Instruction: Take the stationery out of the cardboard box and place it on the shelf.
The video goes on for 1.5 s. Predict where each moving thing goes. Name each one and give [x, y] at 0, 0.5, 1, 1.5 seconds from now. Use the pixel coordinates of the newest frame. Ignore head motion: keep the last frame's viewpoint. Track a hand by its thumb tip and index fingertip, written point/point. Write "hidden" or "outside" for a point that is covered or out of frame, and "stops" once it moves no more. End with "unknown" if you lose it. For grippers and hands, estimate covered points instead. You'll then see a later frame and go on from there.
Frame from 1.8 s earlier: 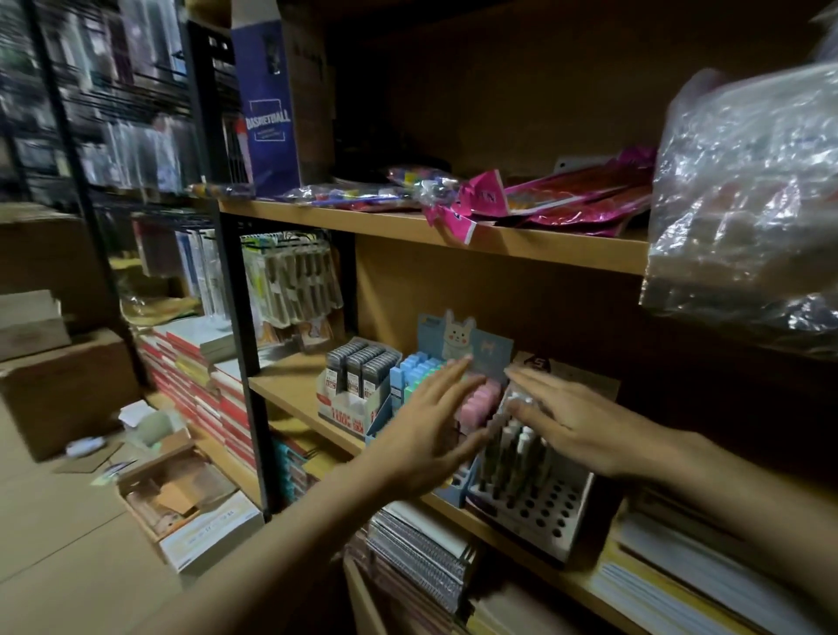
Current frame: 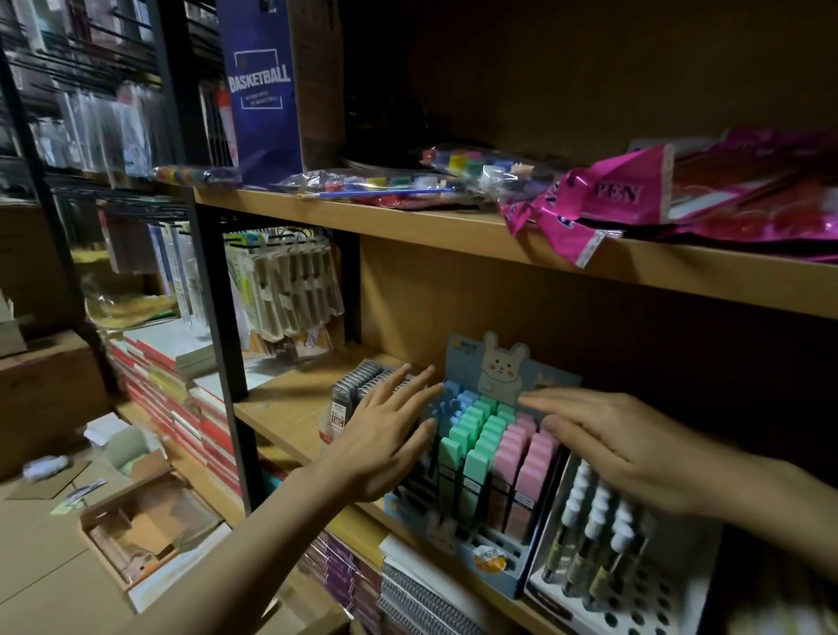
right hand: [545, 410]/[509, 400] [592, 481]/[545, 443] [647, 577]/[601, 466] [623, 550]/[604, 461]

